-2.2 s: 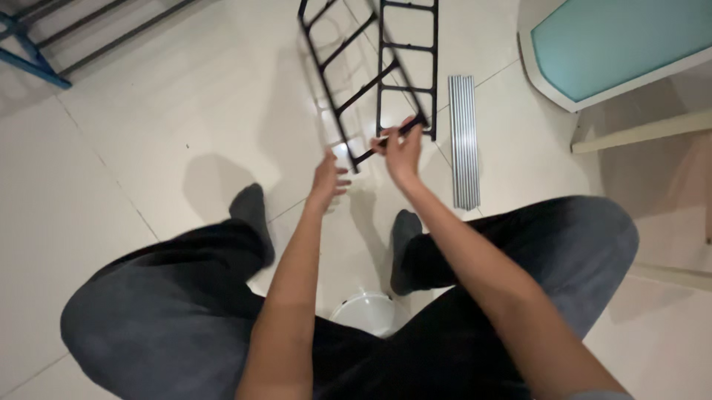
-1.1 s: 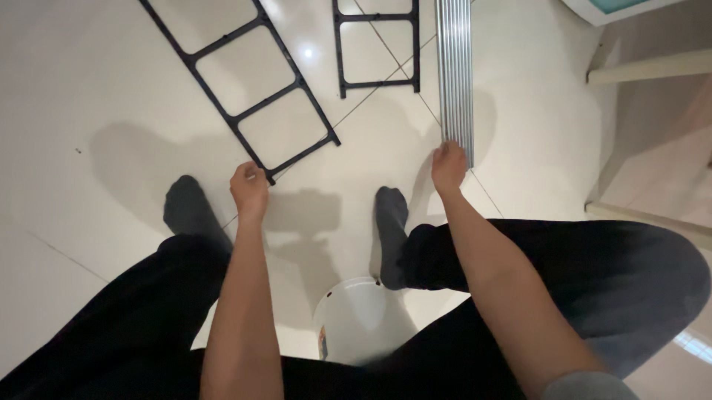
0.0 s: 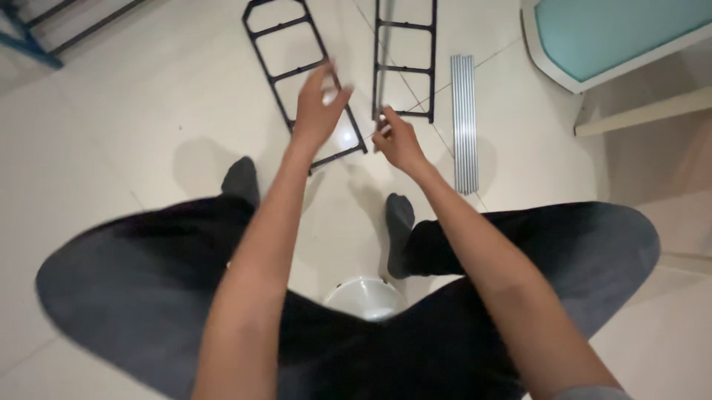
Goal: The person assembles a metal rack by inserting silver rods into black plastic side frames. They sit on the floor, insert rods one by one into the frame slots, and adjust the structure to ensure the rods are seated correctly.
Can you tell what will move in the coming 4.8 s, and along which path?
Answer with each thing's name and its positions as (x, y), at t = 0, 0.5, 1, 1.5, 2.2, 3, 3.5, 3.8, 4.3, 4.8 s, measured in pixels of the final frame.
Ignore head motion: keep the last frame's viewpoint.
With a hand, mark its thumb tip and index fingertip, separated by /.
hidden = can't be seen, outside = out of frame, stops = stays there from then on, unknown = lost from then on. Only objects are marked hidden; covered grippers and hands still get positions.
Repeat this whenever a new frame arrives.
silver metal rod: (384, 61) (270, 124) (284, 151) (282, 152) (280, 151) (280, 156) (293, 168) (310, 162) (294, 150) (294, 150)
left hand: (351, 87)/(335, 59) (298, 118)/(285, 119) (310, 153)/(306, 149) (313, 148)/(308, 146) (311, 153)/(308, 145) (313, 151)/(311, 145) (317, 158)/(312, 148) (320, 179)/(310, 171) (338, 179)/(335, 169) (343, 182)/(345, 178)
right hand: (377, 135)/(377, 117) (316, 123)/(310, 95) (288, 129)/(289, 127) (295, 133)/(295, 127) (295, 136)/(296, 134) (306, 143)/(301, 143) (310, 153)/(302, 152) (314, 182)/(307, 139) (426, 170)/(430, 156) (446, 171)/(448, 167)

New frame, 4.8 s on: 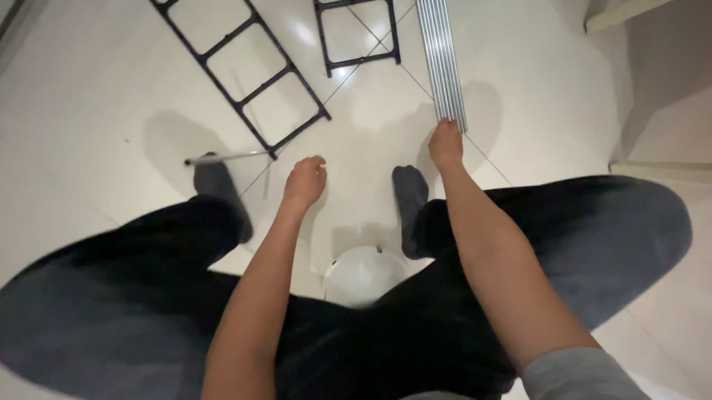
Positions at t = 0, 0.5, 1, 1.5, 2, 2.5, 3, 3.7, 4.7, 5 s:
silver metal rod: (429, 58) (427, 69) (378, 67) (313, 101) (314, 107) (315, 113) (317, 117) (320, 117) (331, 122) (328, 120)
left hand: (322, 168)/(323, 162) (318, 171)/(320, 166) (344, 126)/(325, 97) (308, 114)/(295, 90) (313, 131)/(311, 113) (312, 129)/(310, 119) (315, 129)/(312, 121) (319, 132)/(317, 120) (331, 130)/(329, 127) (330, 130)/(330, 122)
right hand: (440, 133)/(443, 128) (436, 136)/(439, 129) (386, 149)/(388, 128) (361, 131)/(346, 101) (291, 120)/(291, 103) (305, 118)/(309, 105) (309, 120)/(310, 108) (310, 123)/(316, 107) (323, 131)/(334, 131) (324, 131)/(326, 116)

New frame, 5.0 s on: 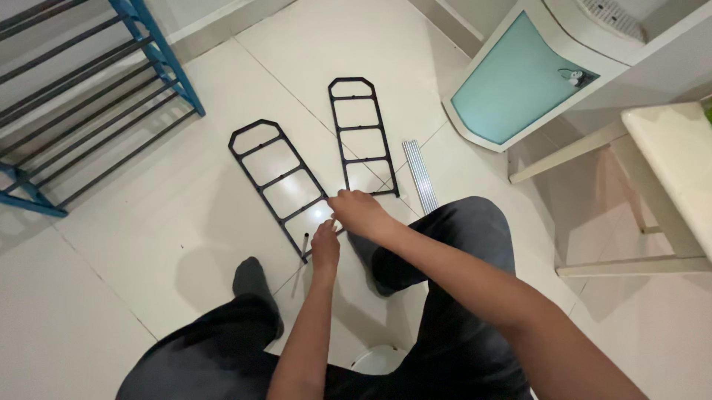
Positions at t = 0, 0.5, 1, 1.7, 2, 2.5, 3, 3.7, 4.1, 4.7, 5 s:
silver metal rod: (333, 218) (327, 222) (334, 231) (337, 233) (338, 228) (335, 227) (328, 237) (321, 247) stops
left hand: (334, 227)/(333, 222) (331, 225)/(334, 215) (338, 227)/(335, 226) (332, 236)/(333, 227) (332, 227)/(330, 222) (334, 231)/(328, 224) (324, 232)/(325, 234) (320, 251)/(312, 246) (328, 271)/(318, 269) (329, 277)/(321, 275) (329, 280)/(321, 278)
right hand: (335, 217)/(336, 207) (330, 218)/(331, 212) (336, 227)/(330, 219) (337, 229)/(331, 223) (335, 228)/(331, 224) (331, 223)/(328, 221) (321, 218)/(328, 193) (441, 247)/(443, 242) (439, 246)/(442, 247) (439, 244)/(443, 242) (438, 245)/(444, 241)

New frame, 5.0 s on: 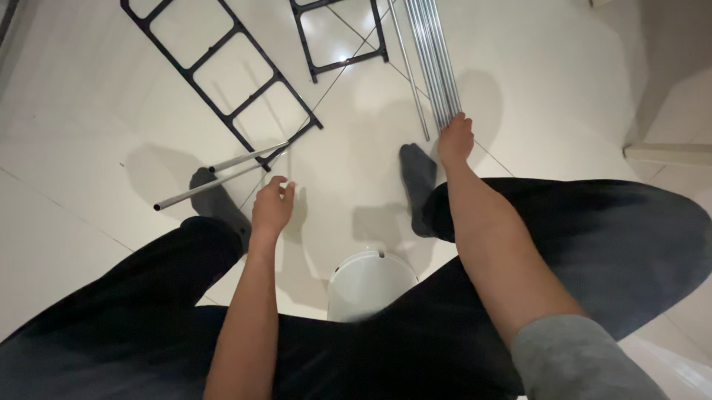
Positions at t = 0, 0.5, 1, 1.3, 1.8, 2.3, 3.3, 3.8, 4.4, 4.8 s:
silver metal rod: hidden (428, 51) (320, 21) (319, 105) (314, 148) (311, 138) (311, 151) (313, 148) (320, 142) (315, 142)
left hand: (292, 185)/(285, 180) (306, 182)/(301, 178) (346, 135)/(300, 92) (320, 155)/(317, 142) (324, 147)/(323, 145) (326, 140)/(325, 131) (327, 146)/(323, 134) (328, 144)/(322, 129) (325, 138)/(321, 132) (326, 137)/(322, 138)
right hand: (445, 128)/(453, 123) (436, 126)/(440, 122) (355, 147)/(351, 135) (355, 164)/(341, 134) (290, 166)/(289, 150) (296, 149)/(293, 128) (301, 167)/(293, 155) (306, 155)/(301, 146) (311, 156)/(332, 152) (323, 151)/(323, 151)

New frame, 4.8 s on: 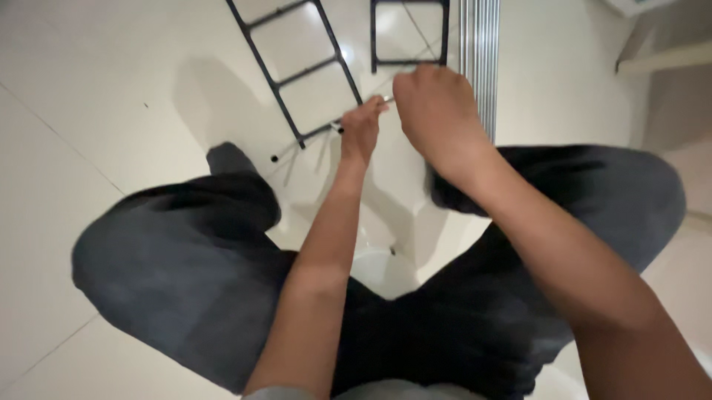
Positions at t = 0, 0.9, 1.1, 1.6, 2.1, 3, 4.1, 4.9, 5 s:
black plastic ladder-shaped side frame: (409, 13) (409, 13) (409, 13) (409, 13) (409, 13) (406, 7) outside outside outside
silver metal rod: (388, 101) (385, 102) (385, 103) (380, 105) (375, 102) (370, 121) (417, 94) stops
left hand: (385, 105)/(380, 106) (382, 104)/(375, 108) (383, 105)/(377, 109) (373, 114)/(376, 111) (382, 107)/(370, 115) (378, 109)/(374, 107) (383, 117)/(375, 111) (418, 72)/(368, 37) (402, 90)/(364, 35)
right hand: (415, 101)/(415, 101) (414, 104)/(409, 97) (410, 106)/(409, 103) (386, 113)/(399, 98) (470, 59)/(472, 57) (426, 98)/(421, 64) outside (543, 13)/outside (493, 40)/(511, 13)

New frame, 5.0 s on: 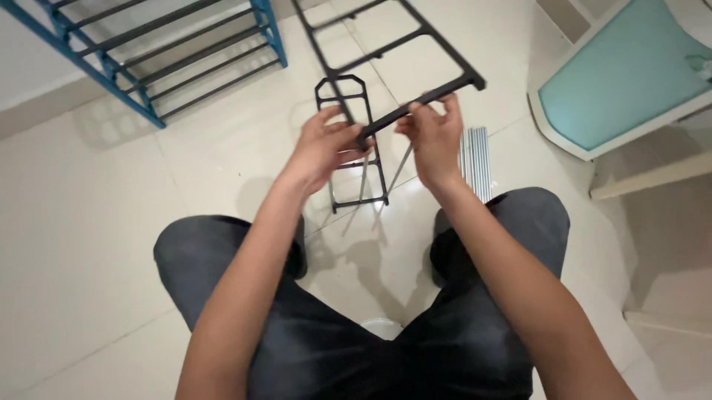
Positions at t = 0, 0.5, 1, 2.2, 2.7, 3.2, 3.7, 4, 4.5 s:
black plastic ladder-shaped side frame: (362, 17) (360, 56) (360, 74) (361, 85) (362, 86) (363, 85) (365, 84) (365, 85) (357, 87)
left hand: (360, 121)/(348, 102) (316, 137)/(304, 99) (321, 143)/(308, 106) (323, 147)/(316, 124) (324, 148)/(320, 131) (325, 147)/(318, 131) (322, 143)/(321, 135) (322, 143)/(315, 136) (318, 146)/(309, 136)
right hand: (414, 103)/(424, 92) (427, 127)/(421, 128) (420, 132)/(417, 135) (421, 137)/(414, 139) (421, 139)/(415, 141) (423, 139)/(416, 139) (421, 141)/(414, 140) (419, 140)/(413, 141) (415, 139)/(409, 140)

